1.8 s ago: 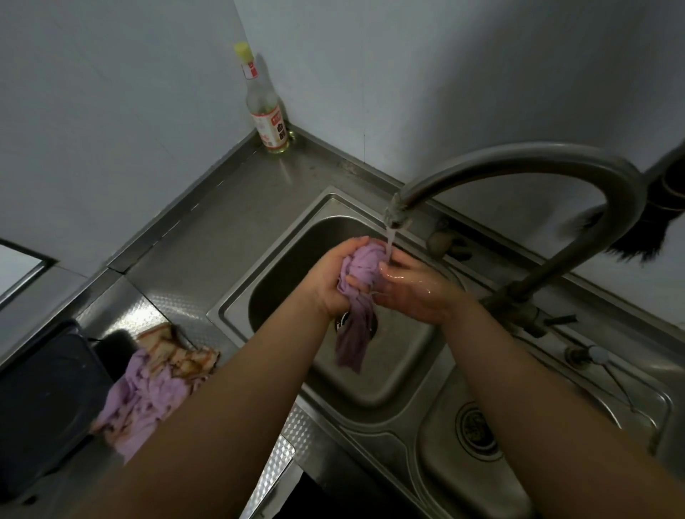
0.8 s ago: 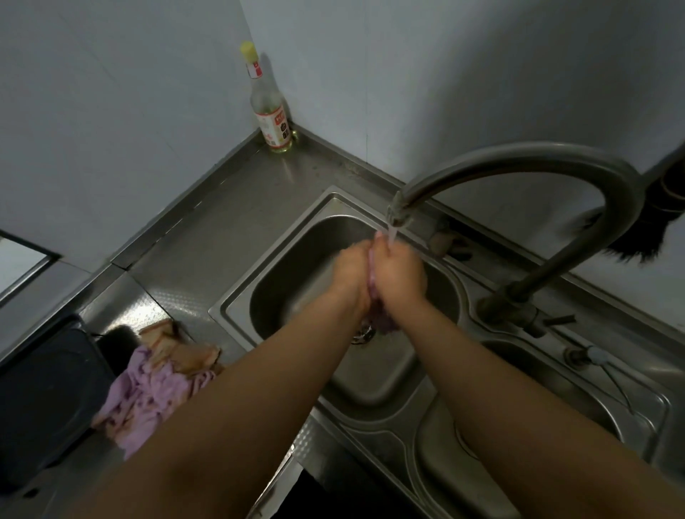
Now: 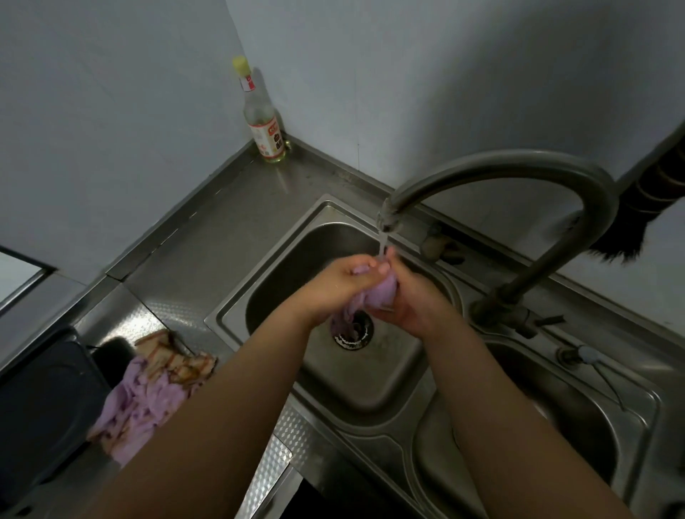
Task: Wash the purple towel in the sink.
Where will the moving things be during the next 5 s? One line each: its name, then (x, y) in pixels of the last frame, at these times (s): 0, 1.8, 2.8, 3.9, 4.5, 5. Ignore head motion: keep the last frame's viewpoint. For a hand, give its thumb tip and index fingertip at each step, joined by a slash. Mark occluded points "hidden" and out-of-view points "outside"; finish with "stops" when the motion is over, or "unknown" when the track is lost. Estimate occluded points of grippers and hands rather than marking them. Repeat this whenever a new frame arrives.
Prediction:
purple towel: (370, 291) (379, 284) (368, 288) (383, 269) (353, 279) (366, 268)
left hand: (385, 263)/(387, 275) (383, 249)/(397, 274) (385, 251)/(385, 244) (378, 246)/(389, 279) (328, 243)/(323, 260) (336, 251)/(376, 266)
right hand: (393, 251)/(362, 270) (401, 218)/(391, 229) (357, 320)/(370, 296) (380, 224)/(374, 233) (400, 295)/(394, 285) (389, 253)/(370, 242)

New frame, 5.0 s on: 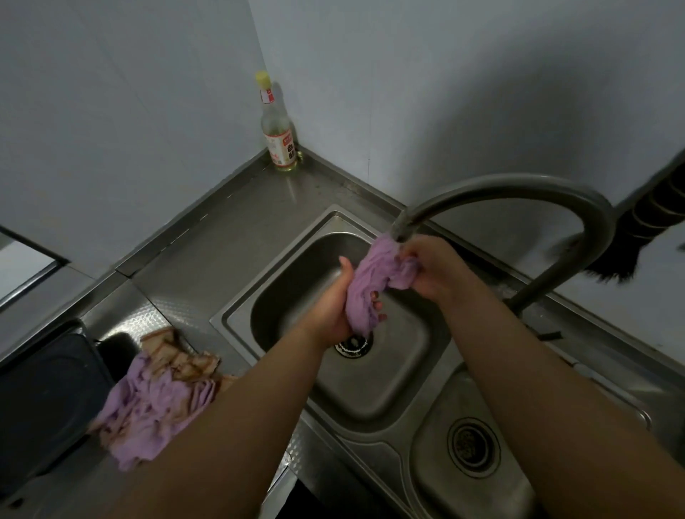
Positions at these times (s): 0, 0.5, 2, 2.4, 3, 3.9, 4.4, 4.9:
purple towel: (375, 276) (381, 298) (449, 352) (445, 361) (369, 339) (340, 331) (386, 344) (357, 308)
metal faucet lever: (550, 336) (550, 336) (550, 343) (552, 352) stops
left hand: (346, 259)/(383, 275) (377, 253)/(395, 274) (419, 365)/(434, 317) (401, 359)/(398, 335) (354, 369)/(338, 382) (324, 347)/(334, 307) (361, 307)/(383, 286) (369, 345)/(352, 354)
right hand: (398, 263)/(380, 251) (376, 239)/(366, 254) (478, 328)/(527, 345) (471, 346)/(476, 347) (416, 333)/(411, 331) (342, 335)/(345, 317) (342, 348)/(360, 341) (381, 350)/(365, 314)

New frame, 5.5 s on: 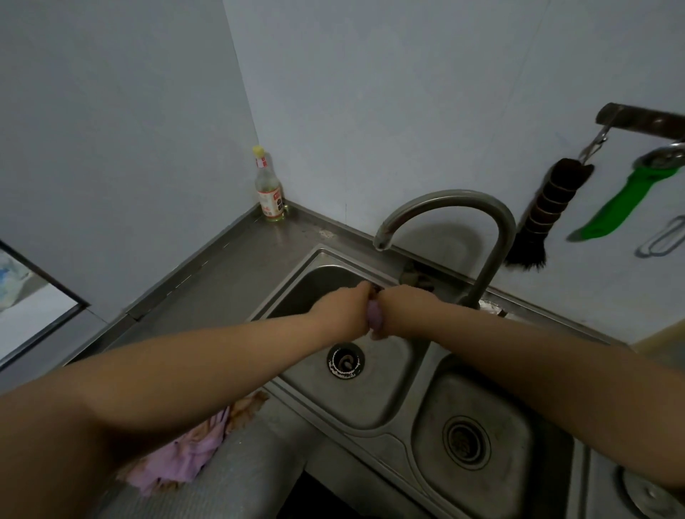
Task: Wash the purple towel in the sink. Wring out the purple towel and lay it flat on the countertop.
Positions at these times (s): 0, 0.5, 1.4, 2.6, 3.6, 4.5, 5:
purple towel: (374, 312) (389, 296) (362, 318) (384, 299) (341, 288) (44, 395) outside
left hand: (368, 320)/(369, 295) (395, 275)/(393, 260) (405, 328)/(380, 334) (386, 291)/(387, 286) (340, 313)/(337, 285) outside outside
right hand: (373, 326)/(375, 309) (365, 307)/(373, 298) (368, 282)/(367, 278) (372, 317)/(385, 319) (346, 269)/(347, 273) (20, 305)/(4, 324) outside

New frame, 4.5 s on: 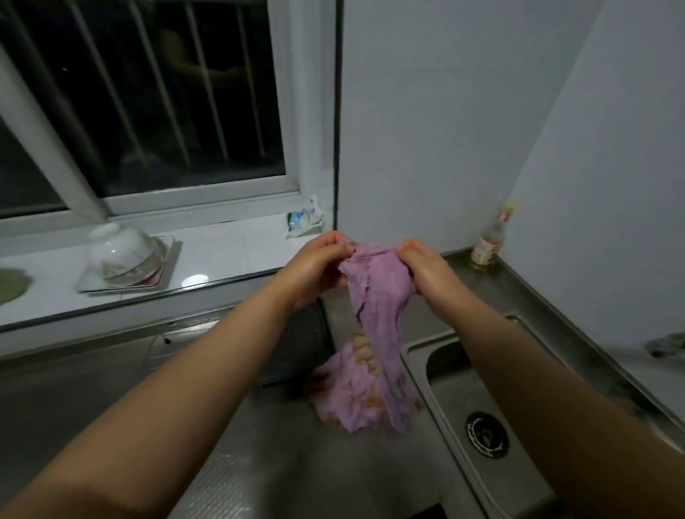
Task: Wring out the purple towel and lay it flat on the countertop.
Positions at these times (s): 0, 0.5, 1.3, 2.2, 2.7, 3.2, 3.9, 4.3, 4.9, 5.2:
purple towel: (380, 310) (305, 296) (279, 313) (228, 308) (200, 287) (219, 270) (232, 338) (239, 351) (247, 351) (250, 355)
left hand: (350, 253)/(349, 249) (287, 241)/(288, 239) (259, 232)/(266, 211) (36, 210)/(62, 215) outside (58, 262)/(70, 258) (105, 390)/(122, 373) (112, 414)/(119, 410) (181, 325)/(180, 320) (190, 326)/(195, 319)
right hand: (395, 249)/(389, 257) (319, 223)/(328, 221) (293, 188)/(281, 213) (309, 292)/(306, 288) (311, 234)/(310, 232) (322, 217)/(324, 226) (344, 345)/(339, 339) (349, 375)/(349, 369) (295, 302)/(295, 303) (283, 294)/(282, 295)

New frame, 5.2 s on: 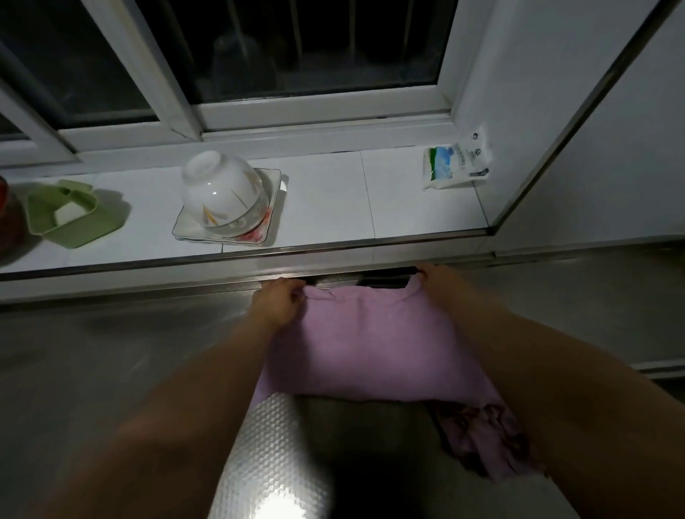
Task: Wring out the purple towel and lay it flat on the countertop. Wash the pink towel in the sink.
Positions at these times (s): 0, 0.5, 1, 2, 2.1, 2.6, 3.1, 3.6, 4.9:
purple towel: (366, 342) (369, 337) (460, 345) stops
stained pink towel: (487, 439) (487, 439) (487, 439) outside outside outside outside outside outside
left hand: (301, 298)/(304, 286) (292, 273)/(293, 273) (352, 313)/(351, 304) outside outside outside outside outside outside
right hand: (418, 276)/(412, 272) (426, 267)/(428, 260) (497, 358)/(501, 347) outside outside outside outside outside outside

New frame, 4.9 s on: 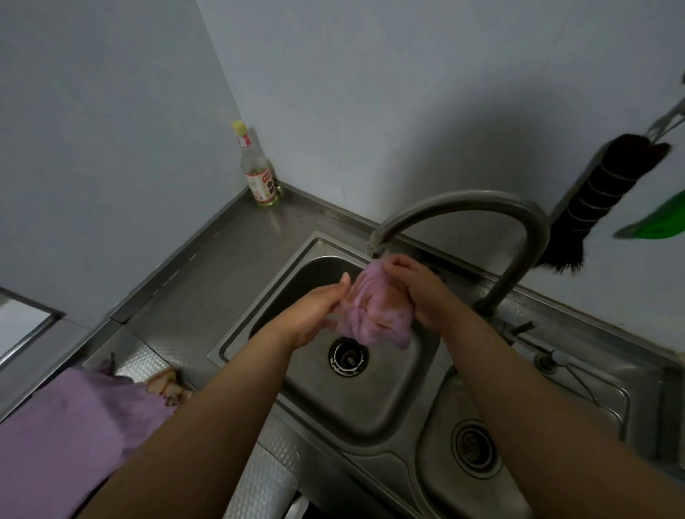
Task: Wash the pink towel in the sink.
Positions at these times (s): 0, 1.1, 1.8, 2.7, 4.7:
stained pink towel: (377, 306) (373, 319) (379, 317) (388, 338) (375, 303)
left hand: (355, 282)/(366, 297) (372, 258)/(382, 269) (377, 265)/(386, 278) (379, 261)/(390, 274) (353, 258)/(359, 257)
right hand: (383, 267)/(379, 271) (374, 261)/(374, 283) (383, 258)/(379, 276) (390, 253)/(378, 273) (397, 253)/(388, 271)

